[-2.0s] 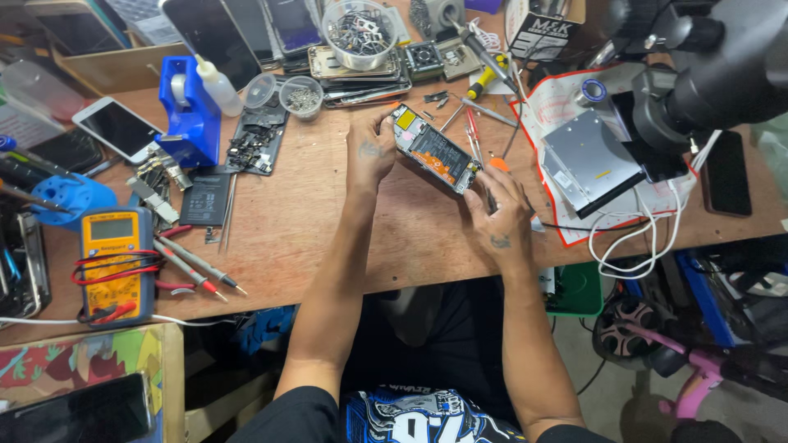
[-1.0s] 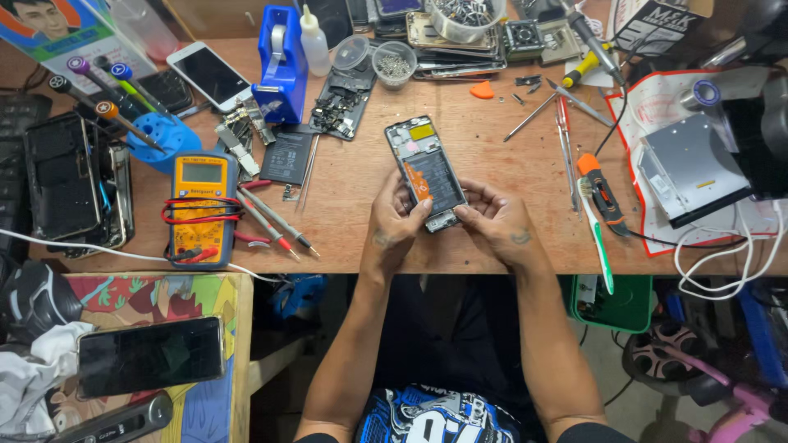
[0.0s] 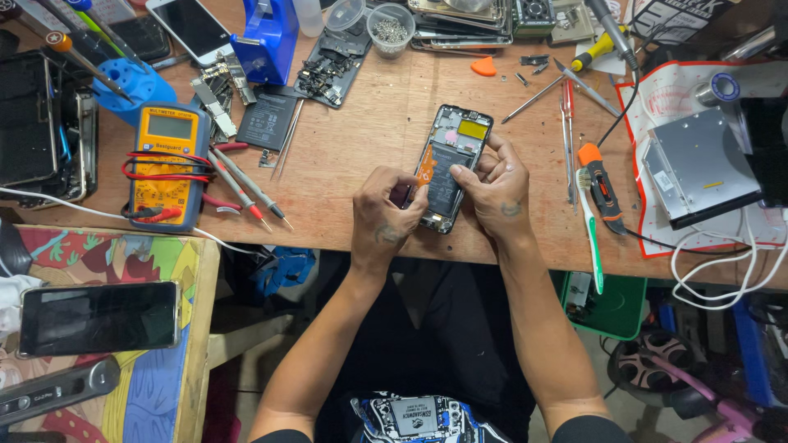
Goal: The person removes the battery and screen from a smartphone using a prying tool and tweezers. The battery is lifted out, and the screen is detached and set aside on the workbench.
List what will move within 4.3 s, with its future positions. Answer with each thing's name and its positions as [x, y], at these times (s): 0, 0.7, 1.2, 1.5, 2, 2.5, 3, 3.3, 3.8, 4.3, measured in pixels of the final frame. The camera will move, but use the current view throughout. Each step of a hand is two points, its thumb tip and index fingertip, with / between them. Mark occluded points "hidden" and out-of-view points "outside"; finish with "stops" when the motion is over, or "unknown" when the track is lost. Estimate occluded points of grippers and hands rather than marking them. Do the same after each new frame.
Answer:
left hand: [428, 186]/[418, 183] [426, 187]/[424, 181] [417, 181]/[411, 181] [413, 173]/[407, 181] [421, 171]/[415, 174] [417, 175]/[415, 174] [397, 173]/[405, 169] [416, 161]/[418, 156] [444, 160]/[440, 151] [433, 159]/[428, 163]
right hand: [453, 167]/[472, 132] [455, 163]/[474, 132] [454, 166]/[471, 137] [456, 164]/[472, 137] [459, 165]/[475, 143] [438, 180]/[441, 167] [438, 187]/[436, 172] [441, 184]/[438, 166] [438, 187]/[438, 167] [434, 190]/[437, 168]

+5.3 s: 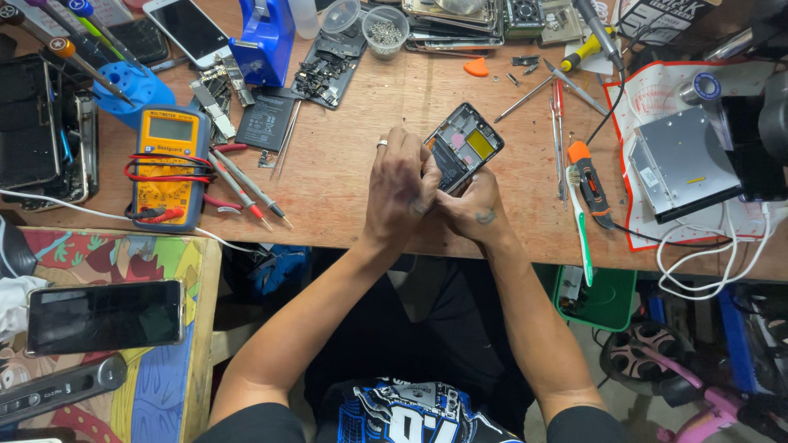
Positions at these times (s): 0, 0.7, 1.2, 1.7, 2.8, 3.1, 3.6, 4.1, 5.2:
opened smartphone with exposed battery: [449, 161] [452, 157] [452, 158] [451, 158] [455, 147] [450, 142] [458, 143] stops
left hand: [439, 168]/[424, 163] [437, 169]/[422, 147] [419, 156]/[418, 158] [427, 152]/[416, 156] [424, 137]/[420, 143] [423, 134]/[418, 144] [435, 162]/[425, 146] [424, 156]/[424, 148] [415, 136]/[415, 137]
right hand: [426, 185]/[430, 169] [426, 184]/[430, 169] [430, 184]/[434, 163] [430, 181]/[432, 155] [438, 170]/[443, 148] [448, 160]/[451, 143] [450, 163]/[463, 146] [446, 162]/[463, 145] [452, 160]/[463, 142]

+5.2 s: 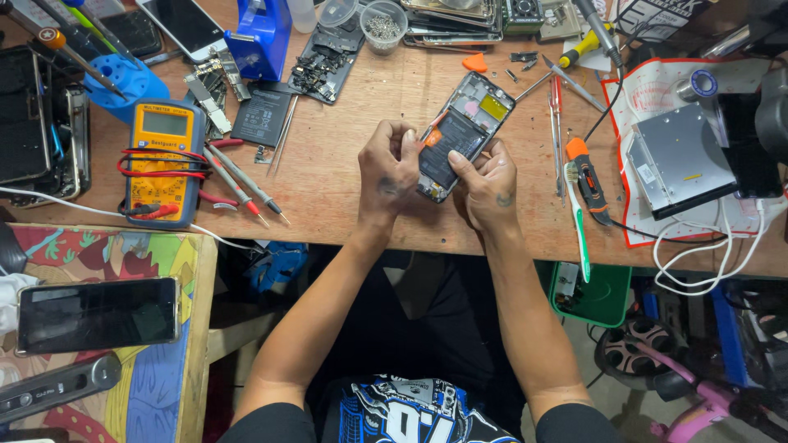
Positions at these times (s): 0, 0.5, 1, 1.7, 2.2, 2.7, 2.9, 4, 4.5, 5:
opened smartphone with exposed battery: [461, 137] [433, 154] [409, 152] [406, 170] [408, 174] [409, 178] [411, 179] [419, 178] [496, 189] [492, 192]
left hand: [415, 128]/[415, 129] [405, 128]/[404, 118] [391, 120]/[404, 100] [396, 121]/[423, 125] [401, 131]/[430, 130] [401, 132]/[429, 144] [402, 132]/[430, 146] [413, 155]/[434, 122] [498, 166]/[519, 144] [480, 135]/[515, 140]
right hand: [452, 153]/[463, 134] [470, 147]/[493, 119] [444, 168]/[452, 152] [422, 146]/[440, 160] [422, 155]/[437, 176] [429, 155]/[444, 175] [432, 155]/[442, 172] [438, 145]/[432, 145] [595, 168]/[610, 154] [587, 181]/[598, 171]

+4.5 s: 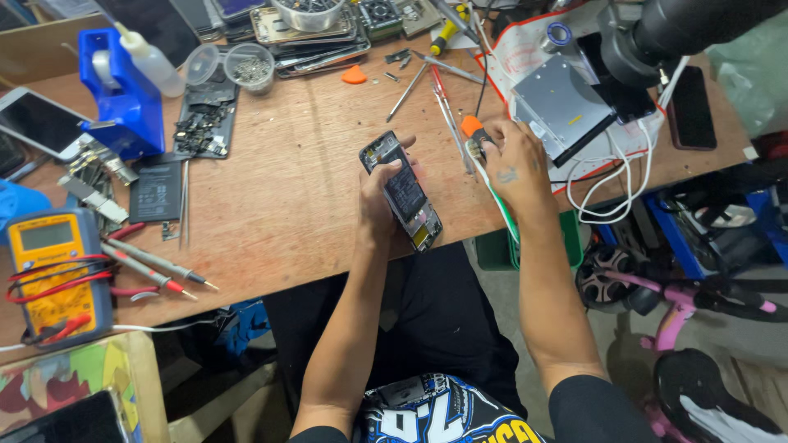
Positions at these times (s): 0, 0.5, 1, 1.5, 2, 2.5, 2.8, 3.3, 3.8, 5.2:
opened smartphone with exposed battery: [401, 190] [400, 193] [314, 205] [317, 207] [315, 208] [314, 209] [314, 208] [311, 208] [315, 212] [320, 213]
orange and black prying tool: [485, 145] [486, 147] [398, 163] [362, 179] [346, 190] [358, 186] [354, 187] [332, 197] [357, 169] [367, 161]
left hand: [393, 170]/[408, 142] [367, 145]/[405, 139] [240, 163]/[316, 150] [239, 173]/[314, 153] [244, 176]/[310, 155] [237, 177]/[309, 154] [238, 177]/[309, 154] [240, 179]/[305, 159] [242, 180]/[305, 159] [246, 177]/[314, 163]
right hand: [483, 141]/[492, 125] [482, 154]/[488, 142] [354, 165]/[371, 150] [339, 182]/[340, 165] [328, 188]/[327, 174] [337, 184]/[339, 170] [333, 184]/[336, 170] [320, 186]/[324, 175] [331, 170]/[335, 159] [359, 161]/[352, 158]

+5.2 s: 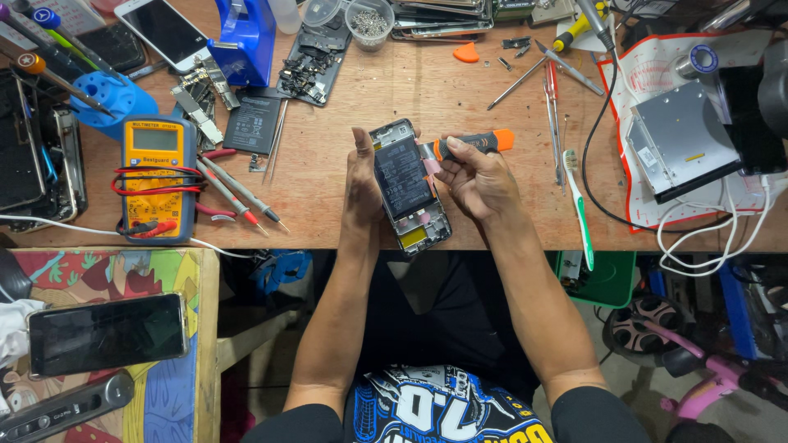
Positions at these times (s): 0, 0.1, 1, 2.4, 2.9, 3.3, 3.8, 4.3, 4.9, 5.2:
opened smartphone with exposed battery: [408, 186] [408, 186] [406, 178] [395, 177] [390, 177] [395, 179] [393, 176] stops
orange and black prying tool: [470, 145] [469, 145] [474, 152] [478, 201] [432, 171] [440, 158] [502, 179] [465, 198] [464, 189] [458, 190]
left hand: [352, 131]/[413, 134] [352, 130]/[413, 134] [347, 123]/[410, 122] [346, 127]/[397, 130] [346, 130]/[397, 126] [347, 125]/[402, 130] [342, 127]/[398, 128] stops
right hand: [456, 143]/[448, 138] [456, 143]/[449, 138] [449, 148]/[451, 137] [450, 186]/[452, 175] [413, 171]/[429, 176] [419, 167]/[421, 175] [476, 172]/[464, 153] [430, 187]/[435, 175] [429, 181]/[434, 168] [427, 181]/[433, 168]

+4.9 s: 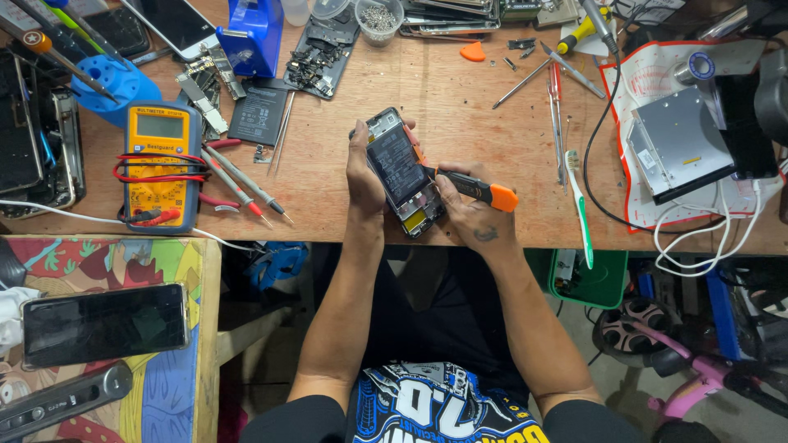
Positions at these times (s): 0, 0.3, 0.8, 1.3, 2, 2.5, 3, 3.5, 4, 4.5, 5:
orange and black prying tool: [474, 187] [469, 189] [480, 160] [475, 158] [479, 162] [463, 153] [470, 174] [462, 185] [444, 203] [469, 192] [422, 165]
left hand: [355, 123]/[407, 124] [351, 120]/[405, 121] [343, 120]/[405, 121] [339, 121]/[402, 120] [338, 120]/[399, 116] [338, 119]/[400, 118] [338, 121]/[396, 113] [339, 125]/[392, 118] [344, 124]/[393, 119] [347, 125]/[394, 119] [351, 126]/[393, 121]
right hand: [439, 179]/[444, 165] [437, 178]/[443, 165] [453, 165]/[447, 158] [455, 162]/[447, 160] [442, 168]/[443, 160] [450, 155]/[444, 157] [438, 172]/[443, 163] [429, 176]/[432, 162] [414, 183]/[415, 165] [442, 171]/[444, 159] [421, 165]/[412, 146]

